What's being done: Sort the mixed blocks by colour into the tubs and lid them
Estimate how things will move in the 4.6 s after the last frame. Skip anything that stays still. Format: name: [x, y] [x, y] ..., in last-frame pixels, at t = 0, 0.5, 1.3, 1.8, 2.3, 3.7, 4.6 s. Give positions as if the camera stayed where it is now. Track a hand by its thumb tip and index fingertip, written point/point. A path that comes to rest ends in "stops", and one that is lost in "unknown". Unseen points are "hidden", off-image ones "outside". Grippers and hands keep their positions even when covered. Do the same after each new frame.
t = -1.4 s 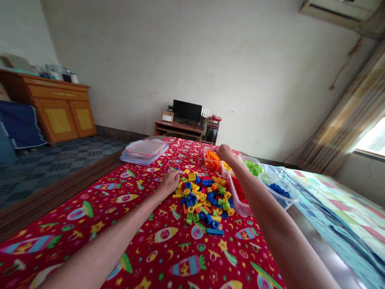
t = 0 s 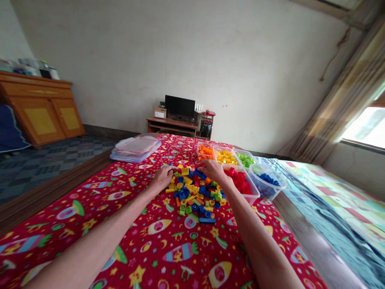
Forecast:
left hand: [171, 171]/[178, 171] [171, 171]/[178, 170] [172, 171]/[178, 170] [172, 171]/[178, 170] [173, 171]/[178, 170] [178, 167]/[180, 168] [183, 184]/[188, 179]
right hand: [199, 169]/[200, 166] [221, 159]/[225, 166] [235, 170]/[229, 167] [237, 176]/[234, 178] unknown

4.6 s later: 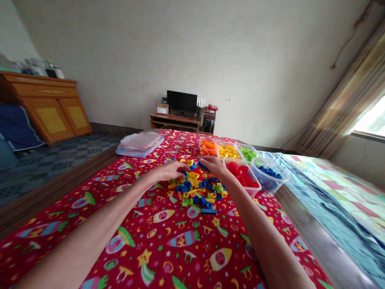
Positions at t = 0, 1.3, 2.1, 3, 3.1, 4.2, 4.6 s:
handful of blue blocks: [203, 166] [219, 150] [197, 165] [264, 168] [264, 168] hidden hidden
left hand: [185, 177]/[190, 172] [185, 181]/[189, 181] [195, 161]/[193, 156] [191, 161]/[193, 161] [191, 160]/[193, 161] [183, 179]/[188, 178] [178, 176]/[185, 176]
right hand: [200, 160]/[196, 162] [210, 150]/[211, 154] [190, 171]/[187, 160] [262, 155]/[266, 150] [267, 149]/[270, 146] [197, 175]/[195, 173] [202, 175]/[198, 175]

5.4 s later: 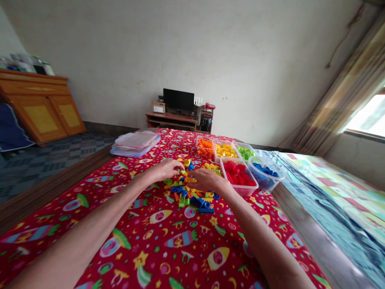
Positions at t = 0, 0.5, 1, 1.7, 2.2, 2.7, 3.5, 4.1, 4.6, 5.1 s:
handful of yellow blocks: [191, 179] [193, 178] [191, 179] [196, 160] [198, 161] [229, 147] hidden hidden hidden hidden
left hand: [178, 173]/[185, 171] [186, 180]/[190, 180] [184, 174]/[183, 173] [192, 165]/[190, 166] [191, 162]/[190, 165] [186, 168]/[186, 169] [179, 167]/[181, 167] [181, 178]/[182, 178] [179, 178]/[183, 178] [176, 178]/[179, 184]
right hand: [190, 186]/[188, 180] [195, 182]/[189, 178] [193, 184]/[190, 180] [193, 162]/[194, 162] [192, 160]/[194, 162] [223, 151]/[223, 149] [203, 160]/[200, 163] [191, 176]/[185, 173] [196, 172]/[192, 170] [193, 180]/[191, 178]

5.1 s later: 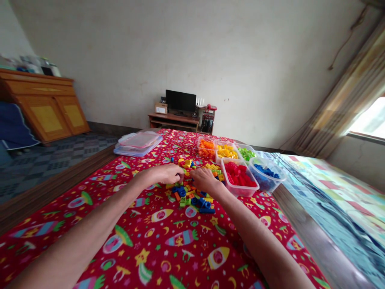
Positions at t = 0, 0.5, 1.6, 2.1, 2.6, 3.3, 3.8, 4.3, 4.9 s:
handful of blue blocks: [197, 170] [197, 170] [190, 168] [208, 159] hidden hidden hidden hidden hidden
left hand: [177, 178]/[180, 184] [178, 194]/[180, 192] [187, 157]/[196, 166] [180, 150]/[184, 153] unknown
right hand: [195, 180]/[192, 178] [198, 172]/[194, 169] [187, 174]/[184, 166] [204, 164]/[202, 157] [223, 142]/[225, 138] [177, 163]/[174, 162] [194, 172]/[188, 173] [196, 181]/[194, 178] [199, 167]/[198, 167]

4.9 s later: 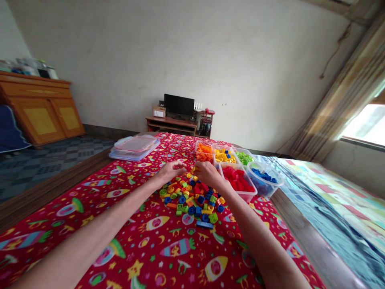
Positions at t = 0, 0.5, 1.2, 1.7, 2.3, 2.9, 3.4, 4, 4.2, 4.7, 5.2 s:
small blue block: [228, 155] [228, 155] [228, 155] [228, 155] [242, 158] [259, 161] hidden hidden hidden hidden hidden
small yellow blocks: [194, 169] [189, 172] [226, 145] hidden hidden hidden hidden hidden hidden hidden hidden
left hand: [189, 170]/[187, 168] [190, 167]/[188, 163] [170, 168]/[173, 166] [171, 169]/[174, 171] [171, 170]/[175, 173] [170, 172]/[176, 173] [171, 171]/[176, 171] [177, 167]/[179, 162] [188, 167]/[190, 164] [219, 194]/[222, 190] [206, 196]/[206, 193]
right hand: [197, 172]/[195, 172] [191, 175]/[185, 168] [223, 147]/[223, 144] [226, 155]/[226, 156] [226, 152]/[224, 151] [256, 157]/[255, 160] [241, 152]/[237, 154] [183, 183]/[185, 180] [192, 173]/[190, 170] [225, 151]/[221, 145] [218, 156]/[213, 152]

